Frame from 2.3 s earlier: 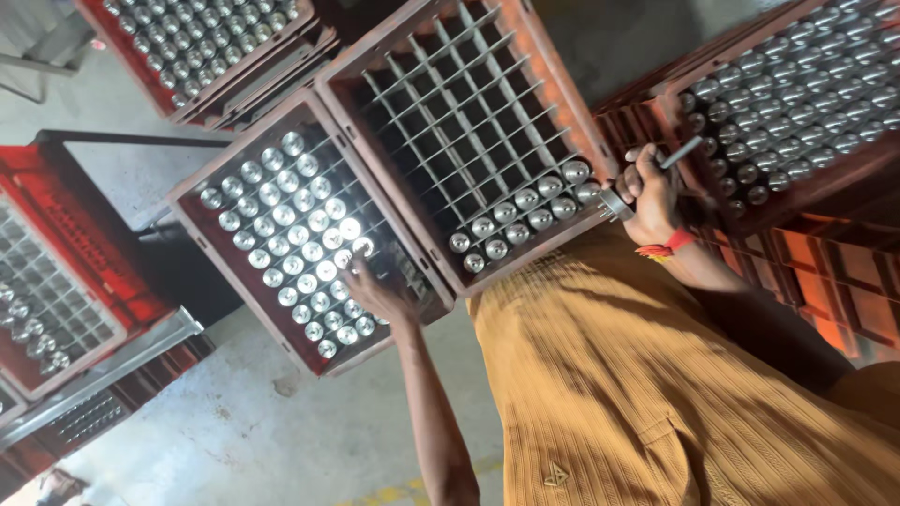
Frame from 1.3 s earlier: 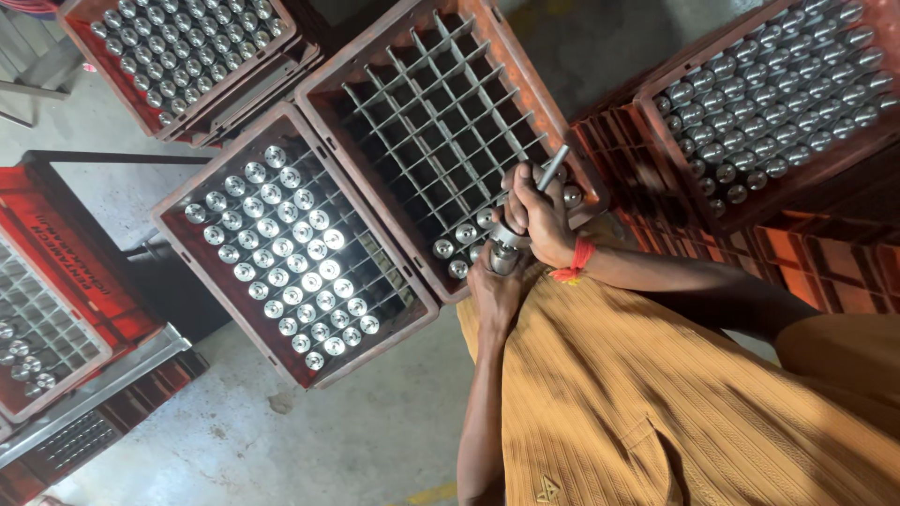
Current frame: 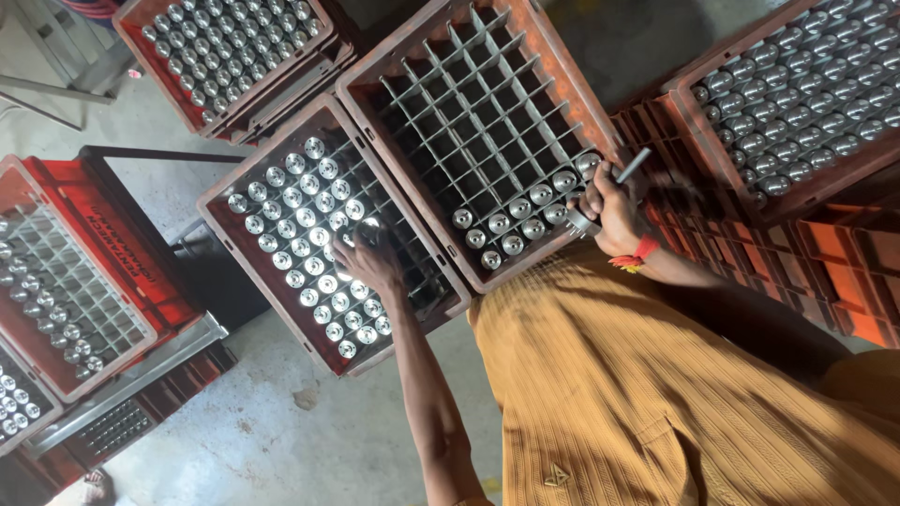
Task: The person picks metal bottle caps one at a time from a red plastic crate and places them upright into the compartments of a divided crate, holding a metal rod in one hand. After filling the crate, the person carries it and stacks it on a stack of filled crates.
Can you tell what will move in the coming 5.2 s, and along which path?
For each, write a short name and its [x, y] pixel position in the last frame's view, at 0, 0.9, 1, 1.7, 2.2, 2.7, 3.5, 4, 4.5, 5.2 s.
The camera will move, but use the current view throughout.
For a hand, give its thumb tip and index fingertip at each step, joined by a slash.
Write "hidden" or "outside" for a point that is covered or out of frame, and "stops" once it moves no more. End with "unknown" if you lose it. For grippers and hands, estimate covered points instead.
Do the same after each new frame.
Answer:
metal rod with round gauge head: [609, 191] [556, 203] [554, 198] [612, 182] [598, 200] [553, 182] [620, 143] [633, 185] [602, 204] [563, 177]
shiny metal cap: [368, 231] [530, 251] [536, 249] [482, 199] stops
shiny metal cap: [354, 209] [354, 209] [354, 209] [354, 209] [347, 226] [505, 248] [504, 194] [500, 185] stops
shiny metal cap: [340, 188] [340, 188] [340, 188] [340, 188] [340, 188] [340, 188] [340, 188] [337, 191] [342, 239] [545, 224]
left hand: [382, 223]/[368, 225] [551, 254]/[534, 239] [560, 254]/[545, 237] [408, 230]/[405, 222] [365, 215]/[333, 217] [527, 243]/[510, 238] [503, 226]/[503, 185] [356, 186]/[316, 179] [368, 229]/[343, 215] [576, 232]/[549, 218]
right hand: [604, 162]/[591, 178] [536, 186]/[532, 207] [535, 182]/[533, 201] [614, 154]/[598, 171] [594, 174]/[583, 190] [540, 158]/[530, 181] [620, 114]/[602, 131] [634, 155]/[617, 173] [596, 176]/[585, 190] [548, 154]/[542, 179]

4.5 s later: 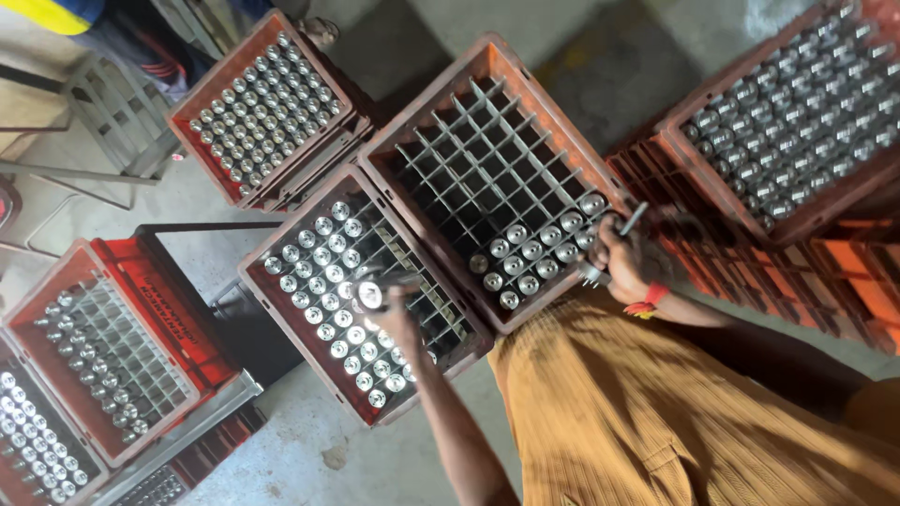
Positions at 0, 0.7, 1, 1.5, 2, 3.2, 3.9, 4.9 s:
metal rod with round gauge head: [615, 243] [572, 221] [621, 163] [648, 193] [650, 233] [586, 230] [661, 196] [644, 248]
shiny metal cap: [370, 295] [561, 266] [528, 246] [532, 218] stops
shiny metal cap: [353, 228] [353, 228] [353, 228] [353, 228] [347, 229] [571, 279] [554, 201] [554, 201]
shiny metal cap: [340, 211] [340, 211] [340, 211] [340, 211] [340, 211] [340, 211] [340, 211] [363, 277]
left hand: [393, 284]/[370, 273] [592, 272]/[564, 261] [550, 250]/[515, 240] [459, 247]/[454, 239] [360, 204]/[331, 212] [601, 284]/[578, 272] [491, 241]/[488, 230] [365, 267]/[368, 252]
right hand: [605, 218]/[596, 231] [556, 202]/[553, 225] [619, 133]/[601, 155] [643, 168]/[629, 185] [649, 205]/[634, 220] [566, 214]/[566, 236] [656, 170]/[640, 187] [636, 225]/[623, 236]

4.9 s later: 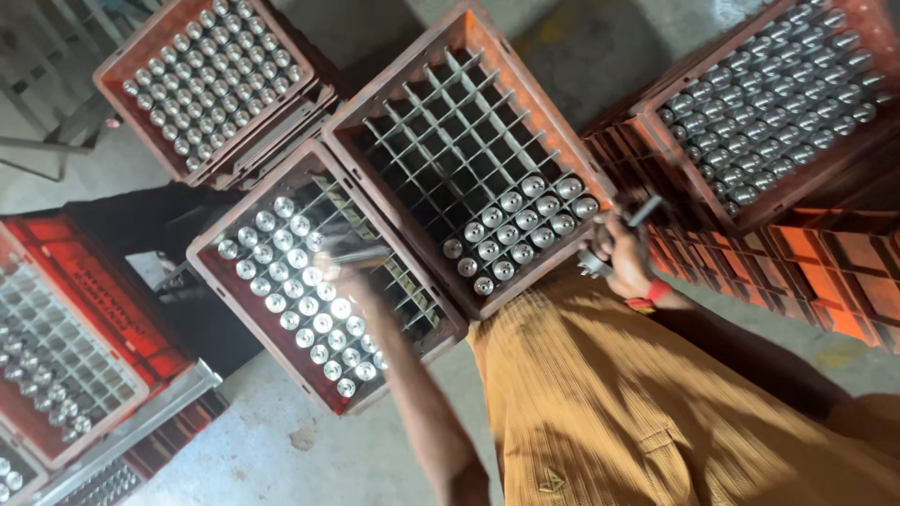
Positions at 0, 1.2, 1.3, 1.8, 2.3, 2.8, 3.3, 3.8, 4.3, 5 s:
metal rod with round gauge head: [620, 233] [650, 154] [641, 169] [605, 204] [563, 234] [565, 215] [628, 155] [603, 191] [568, 209] [562, 194]
shiny metal cap: [332, 263] [553, 174] [556, 166] stops
shiny metal cap: [397, 348] [397, 348] [397, 348] [385, 335] [371, 356] [537, 267] [471, 237] [447, 219] stops
shiny metal cap: hidden hidden hidden hidden hidden [397, 346] [397, 346] [397, 346] [382, 350] [409, 292]
left hand: [334, 252]/[337, 235] [536, 226]/[547, 185] [526, 237]/[526, 213] [404, 329]/[370, 333] [398, 330]/[380, 329] [560, 267]/[534, 255] [487, 250]/[451, 234] [439, 290]/[427, 278] [414, 343]/[385, 341] [424, 278]/[419, 290]
right hand: [613, 211]/[600, 221] [647, 126]/[631, 141] [641, 144]/[623, 159] [597, 177]/[587, 195] [550, 212]/[542, 231] [553, 193]/[545, 216] [622, 127]/[605, 146] [596, 165]/[584, 183] [554, 188]/[550, 205] [549, 173]/[545, 192]

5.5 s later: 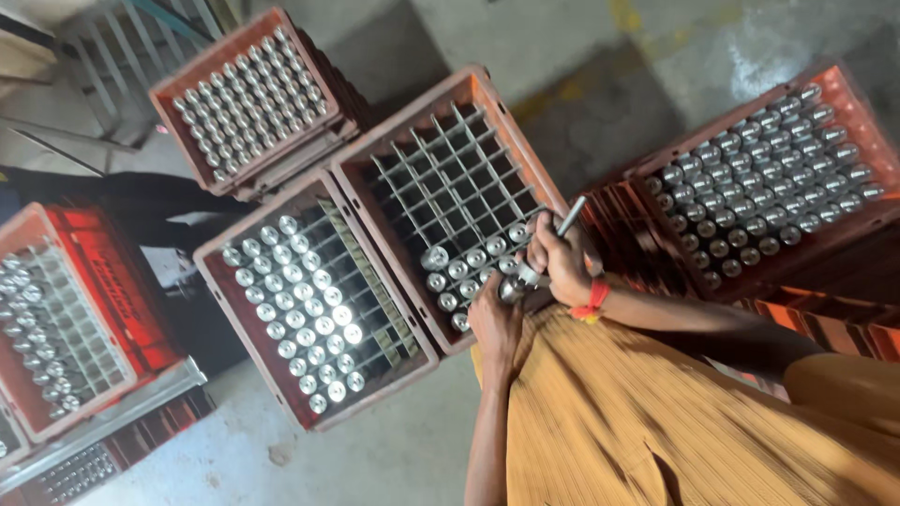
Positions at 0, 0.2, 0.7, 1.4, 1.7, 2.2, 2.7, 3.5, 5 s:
metal rod with round gauge head: [553, 240] [567, 235] [583, 240] [622, 210] [622, 229] [563, 258] [537, 278] [565, 288] [649, 227]
shiny metal cap: [510, 288] [527, 283] [533, 283] [485, 260] [463, 240] stops
shiny metal cap: [354, 381] [354, 381] [354, 381] [354, 381] [354, 381] [354, 381] [342, 396] [324, 431] [444, 255]
left hand: [519, 293]/[504, 284] [533, 289]/[520, 283] [544, 294]/[530, 286] [506, 267]/[476, 255] [460, 254]/[453, 235] [414, 307]/[397, 291] [355, 394]/[338, 395] [356, 412]/[328, 407] [455, 294]/[442, 269]
right hand: [544, 213]/[535, 232] [567, 207]/[550, 225] [581, 211]/[565, 229] [623, 183]/[604, 200] [621, 203]/[605, 217] [545, 240]/[534, 254] [530, 253]/[518, 267] [539, 283]/[530, 296] [610, 231]/[609, 220]

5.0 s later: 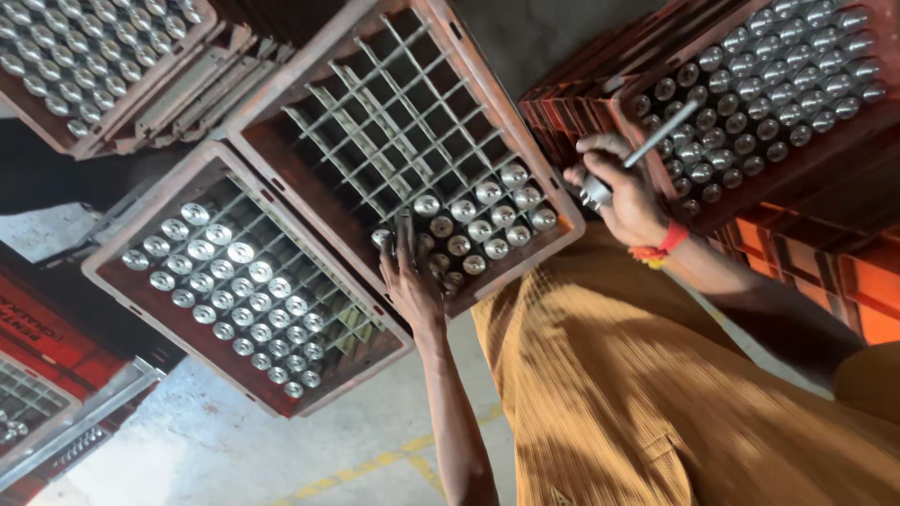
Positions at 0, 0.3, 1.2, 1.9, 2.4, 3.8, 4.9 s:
metal rod with round gauge head: [636, 155] [585, 200] [558, 212] [527, 242] [608, 119] [527, 204] [597, 172]
shiny metal cap: hidden hidden [281, 420] [500, 294] [449, 189] stops
shiny metal cap: hidden hidden hidden [307, 378] [307, 378] [462, 267] [467, 170]
left hand: [421, 248]/[402, 223] [403, 292]/[392, 284] [328, 360]/[296, 362] [528, 278]/[510, 260] [457, 205]/[436, 175] [473, 264]/[459, 250] [464, 218]/[461, 184]
right hand: [591, 159]/[590, 147] [548, 210]/[545, 200] [523, 224]/[516, 219] [487, 250]/[479, 246] [562, 121]/[556, 110] [489, 219]/[479, 211] [554, 177]/[546, 164]

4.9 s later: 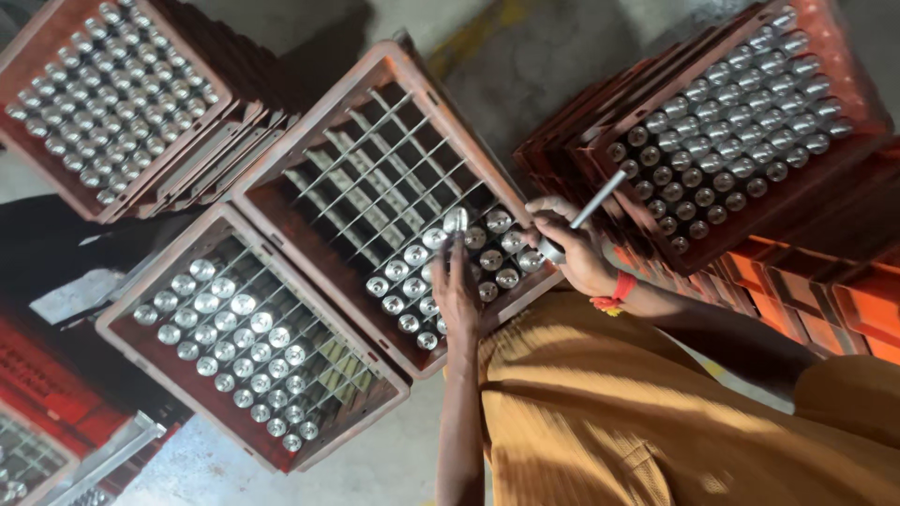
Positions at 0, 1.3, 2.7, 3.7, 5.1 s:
metal rod with round gauge head: [581, 216] [511, 251] [586, 225] [509, 248] [559, 223]
shiny metal cap: hidden [452, 317] [481, 191] stops
shiny metal cap: hidden [294, 351] [294, 351] [455, 301] [372, 240]
left hand: [458, 265]/[453, 234] [480, 301]/[460, 289] [391, 304]/[386, 304] [476, 300]/[467, 292] [304, 321]/[263, 334]
right hand: [540, 224]/[532, 212] [475, 267]/[463, 259] [548, 228]/[542, 219] [472, 264]/[462, 255] [523, 230]/[517, 223]

